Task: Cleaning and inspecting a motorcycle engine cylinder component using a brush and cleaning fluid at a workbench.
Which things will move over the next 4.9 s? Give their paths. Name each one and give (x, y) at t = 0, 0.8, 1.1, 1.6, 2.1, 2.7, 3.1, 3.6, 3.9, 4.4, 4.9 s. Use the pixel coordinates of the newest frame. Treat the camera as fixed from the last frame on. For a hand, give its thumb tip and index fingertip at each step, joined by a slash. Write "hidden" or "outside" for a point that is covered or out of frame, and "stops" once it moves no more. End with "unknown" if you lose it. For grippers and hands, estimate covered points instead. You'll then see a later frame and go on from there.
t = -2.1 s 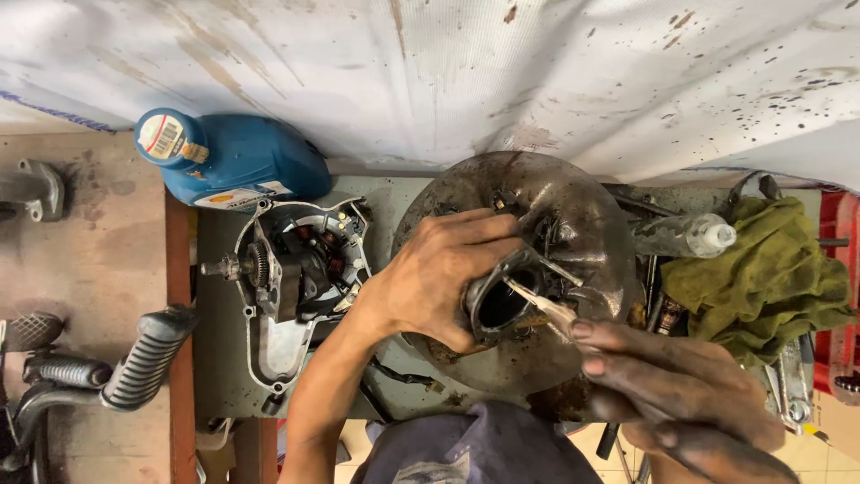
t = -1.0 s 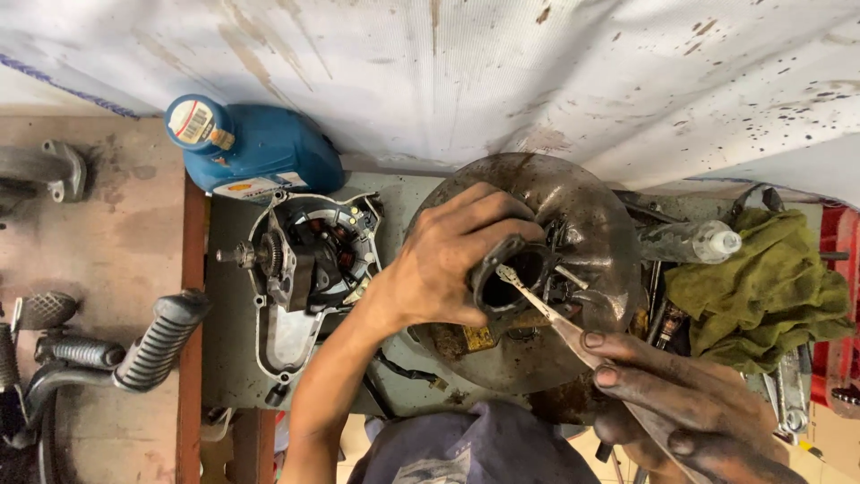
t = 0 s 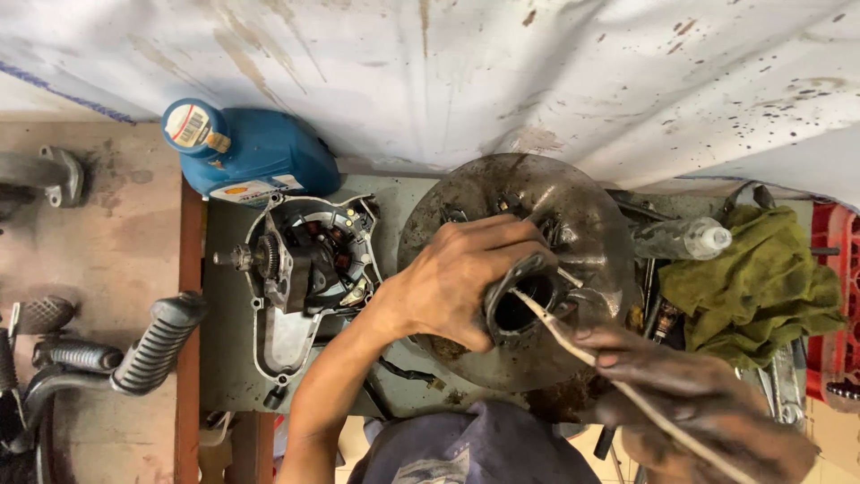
dark metal cylinder housing: (521, 298) (510, 304) (533, 290) (528, 253) (502, 277) (504, 278) (545, 264) (521, 265) (552, 287) (539, 277) (538, 258)
worn cream toothbrush: (598, 366) (567, 326) (614, 337) (608, 363) (601, 329) (601, 349) (631, 357) (624, 340) (635, 360) (637, 366) (602, 339)
left hand: (486, 336)/(544, 253) (471, 339)/(529, 250) (497, 323)/(541, 236) (528, 284)/(529, 211) (490, 332)/(518, 269) (517, 332)/(533, 268) (532, 308)/(523, 203) (521, 317)/(519, 202) (545, 331)/(551, 237) (566, 309)/(562, 228) (511, 309)/(519, 205)
right hand: (613, 428)/(651, 410) (619, 408)/(612, 371) (678, 433)/(665, 406) (686, 472)/(665, 432) (693, 434)/(672, 400) (665, 439)/(654, 408) (695, 458)/(685, 415) (708, 434)/(661, 392) (717, 483)/(682, 429) (717, 483)/(689, 445) (593, 431)/(620, 409)

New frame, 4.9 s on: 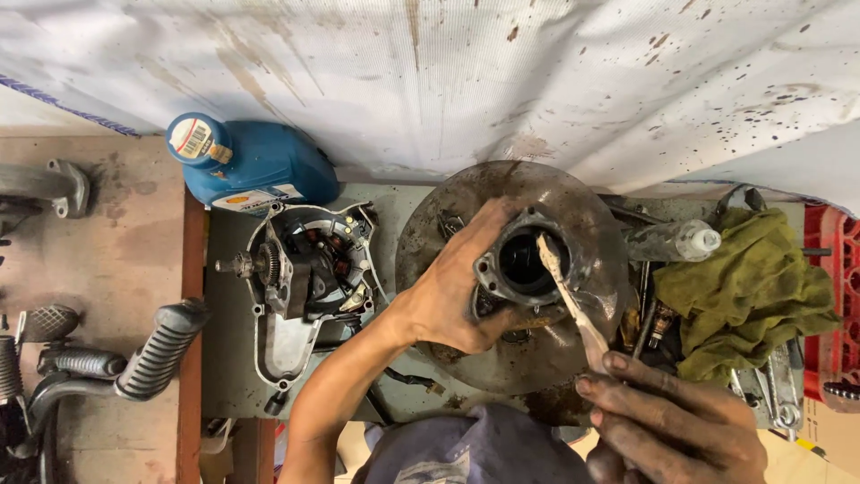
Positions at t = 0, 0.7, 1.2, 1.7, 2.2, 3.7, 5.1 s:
dark metal cylinder housing: (528, 261) (527, 265) (508, 259) (494, 278) (487, 290) (507, 285) (493, 285)
worn cream toothbrush: (591, 339) (602, 355) (582, 361) (600, 349) (614, 314) (634, 296) (561, 336)
left hand: (504, 312)/(508, 210) (526, 251)/(506, 230) (536, 264)/(488, 213) (516, 288)/(513, 223) (479, 341)/(509, 241) (508, 327)/(521, 243) (523, 326)/(526, 246)
right hand: (584, 429)/(609, 408) (667, 439)/(643, 408) (640, 458)/(609, 416) (635, 441)/(648, 417) (715, 343)/(720, 329) (733, 362)/(723, 329) (580, 425)/(589, 379)

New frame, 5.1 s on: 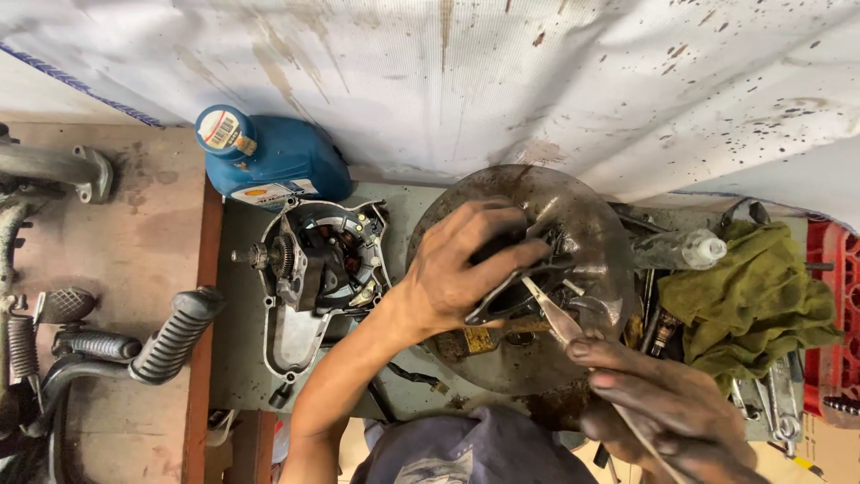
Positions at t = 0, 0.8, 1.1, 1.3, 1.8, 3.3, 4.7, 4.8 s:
dark metal cylinder housing: (508, 280) (511, 268) (512, 285) (514, 268) (520, 272) (530, 276) (529, 278) (528, 285)
worn cream toothbrush: (571, 333) (625, 369) (580, 322) (636, 352) (647, 356) (657, 304) (650, 300) (637, 311)
left hand: (536, 321)/(542, 243) (528, 277)/(527, 222) (504, 324)/(540, 240) (505, 299)/(530, 223) (484, 307)/(521, 205) (526, 332)/(538, 224) (529, 343)/(538, 211) (513, 353)/(521, 212)
right hand: (587, 421)/(599, 375) (652, 461)/(647, 419) (602, 400)/(624, 391) (675, 458)/(672, 414) (746, 461)/(712, 420) (770, 387)/(748, 349) (740, 375)/(725, 350) (727, 398)/(692, 359)

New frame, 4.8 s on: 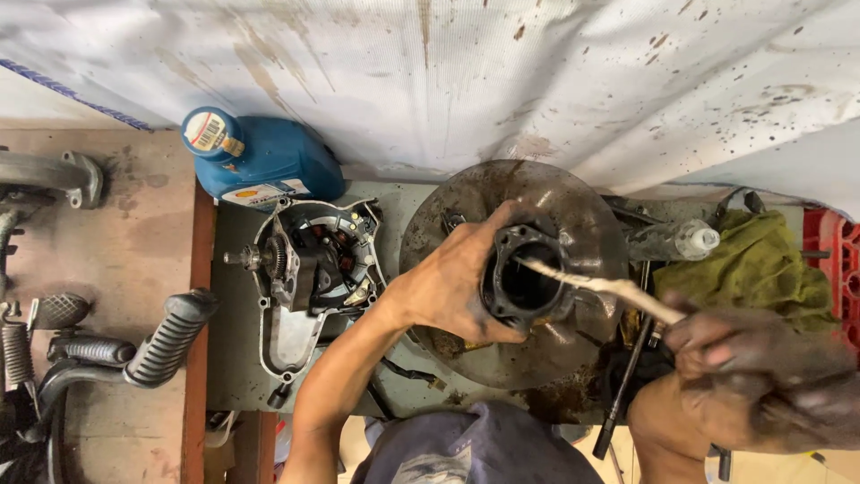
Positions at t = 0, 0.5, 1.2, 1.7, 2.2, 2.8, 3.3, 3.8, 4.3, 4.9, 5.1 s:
dark metal cylinder housing: (525, 273) (522, 280) (512, 280) (525, 281) (524, 285) (510, 274) (487, 270) (504, 270) (512, 290) (478, 233) (452, 203)
worn cream toothbrush: (634, 296) (665, 331) (647, 299) (615, 287) (632, 263) (642, 259) (653, 287) (617, 304) (618, 245) (618, 271) (591, 320)
left hand: (511, 340)/(517, 200) (510, 331)/(517, 230) (496, 319)/(512, 227) (530, 332)/(549, 241) (521, 335)/(549, 249) (504, 316)/(533, 236) (506, 317)/(509, 234) (515, 332)/(530, 232) (520, 341)/(542, 252) (515, 275)/(501, 199) (503, 239)/(438, 158)
right hand: (725, 378)/(689, 341) (777, 382)/(729, 352) (773, 370)/(731, 353) (708, 298)/(740, 283) (719, 277)/(756, 257) (770, 281)/(781, 266) (810, 302)/(813, 288) (753, 312)/(772, 289) (719, 247)/(764, 219) (652, 337)/(666, 308) (610, 375)/(616, 359)

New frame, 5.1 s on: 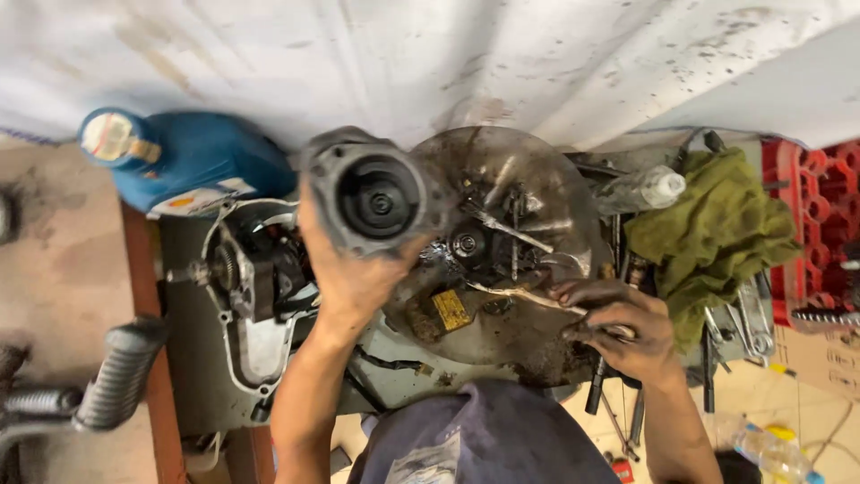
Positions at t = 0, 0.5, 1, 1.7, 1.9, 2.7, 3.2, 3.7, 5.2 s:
dark metal cylinder housing: (376, 196) (428, 195) (474, 242) (468, 244) (476, 233) (495, 248) (492, 256) (486, 264) (476, 252)
clear plastic bottle: (637, 191) (637, 191) (671, 201) (585, 245) (582, 233) (612, 208) (623, 218) (633, 217) (653, 203)
left hand: (439, 225)/(351, 149) (474, 238)/(399, 137) (493, 295)/(476, 195) (474, 291)/(427, 186) (496, 248)/(468, 174) (510, 292)/(514, 199) (487, 301)/(469, 189) (458, 309)/(510, 208) (476, 286)/(465, 240)
right hand: (580, 338)/(582, 322) (657, 228)/(687, 221) (634, 209)/(686, 166) (571, 262)/(566, 215) (572, 257)/(555, 209) (582, 229)/(559, 199) (586, 239)/(591, 201) (582, 249)/(593, 222) (610, 218)/(659, 176)

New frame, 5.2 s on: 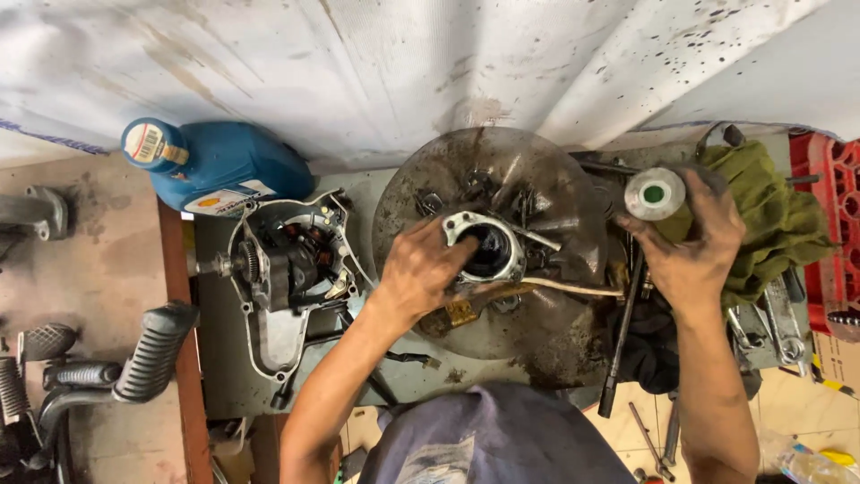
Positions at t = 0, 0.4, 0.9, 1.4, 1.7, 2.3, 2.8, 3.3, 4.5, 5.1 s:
dark metal cylinder housing: (485, 250) (484, 255) (499, 232) (457, 222) (445, 215) (455, 226) (459, 187) (467, 216) (469, 214) (493, 220)
clear plastic bottle: (658, 203) (649, 185) (641, 190) (648, 184) (649, 177) stops
thin dark-handled brush: hidden hidden hidden hidden hidden hidden (571, 242) (528, 315) hidden hidden
left hand: (485, 284)/(475, 238) (491, 288)/(432, 243) (515, 278)/(482, 183) (485, 261)/(454, 155) (487, 251)/(450, 154) (495, 261)/(463, 160) (482, 217)/(473, 134) (477, 248)/(469, 161) (482, 255)/(485, 172) (517, 245)/(501, 172)
right hand: (621, 220)/(672, 178) (623, 202)/(675, 168) (614, 212)/(661, 168) (625, 209)/(670, 185) (659, 259)/(698, 240) (538, 271)/(546, 257) (577, 248)/(587, 241) (537, 361)/(564, 341) (498, 285)/(479, 239) (505, 262)/(510, 250)

